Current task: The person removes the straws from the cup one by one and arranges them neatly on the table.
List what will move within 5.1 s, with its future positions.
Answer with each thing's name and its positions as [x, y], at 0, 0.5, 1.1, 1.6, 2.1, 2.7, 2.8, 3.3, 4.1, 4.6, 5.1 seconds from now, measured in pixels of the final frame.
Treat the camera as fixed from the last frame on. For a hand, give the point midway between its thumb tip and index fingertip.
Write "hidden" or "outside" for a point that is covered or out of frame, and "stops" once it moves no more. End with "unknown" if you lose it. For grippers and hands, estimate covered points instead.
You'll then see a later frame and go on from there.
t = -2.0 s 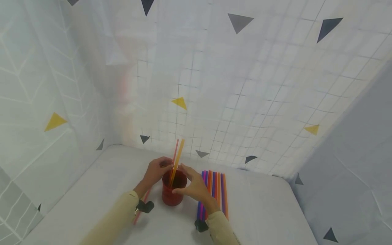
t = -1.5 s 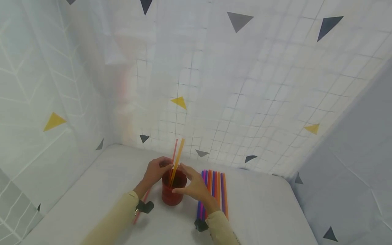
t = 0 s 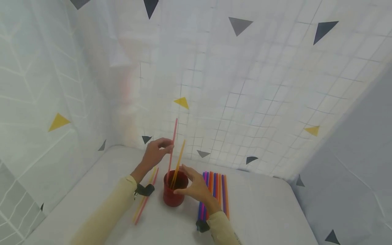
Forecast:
pink straw: [171, 150] [163, 146] [151, 163] [143, 175] [142, 181] [142, 183] [142, 183] [142, 184] stops
left hand: [177, 145] [169, 140] [158, 156] [151, 166] [149, 174] [150, 176] [150, 176] [150, 177] [150, 176] [159, 166] [175, 161]

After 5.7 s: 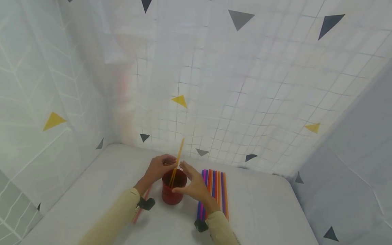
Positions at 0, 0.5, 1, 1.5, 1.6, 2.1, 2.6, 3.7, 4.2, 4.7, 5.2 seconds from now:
yellow straw: [176, 162] [177, 162] [176, 162] [175, 162] [174, 162] [171, 158] [168, 152] [151, 141] [144, 161] [138, 173] [136, 179]
left hand: [181, 163] [182, 163] [181, 163] [181, 162] [180, 161] [177, 156] [175, 148] [157, 139] [151, 154] [146, 164] [144, 172]

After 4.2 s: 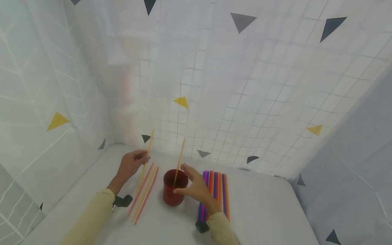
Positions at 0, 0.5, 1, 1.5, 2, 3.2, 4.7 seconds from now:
yellow straw: [146, 161] [140, 173] [137, 179] [136, 185] [136, 185] hidden [136, 184]
left hand: [153, 155] [148, 165] [145, 172] [146, 176] [146, 176] [162, 157] [183, 163]

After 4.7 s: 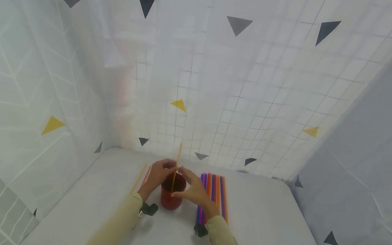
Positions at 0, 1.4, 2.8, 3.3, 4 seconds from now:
yellow straw: [176, 168] [173, 152] [140, 173] [133, 180] [130, 184]
left hand: [181, 165] [178, 144] [146, 162] [140, 170] [138, 176]

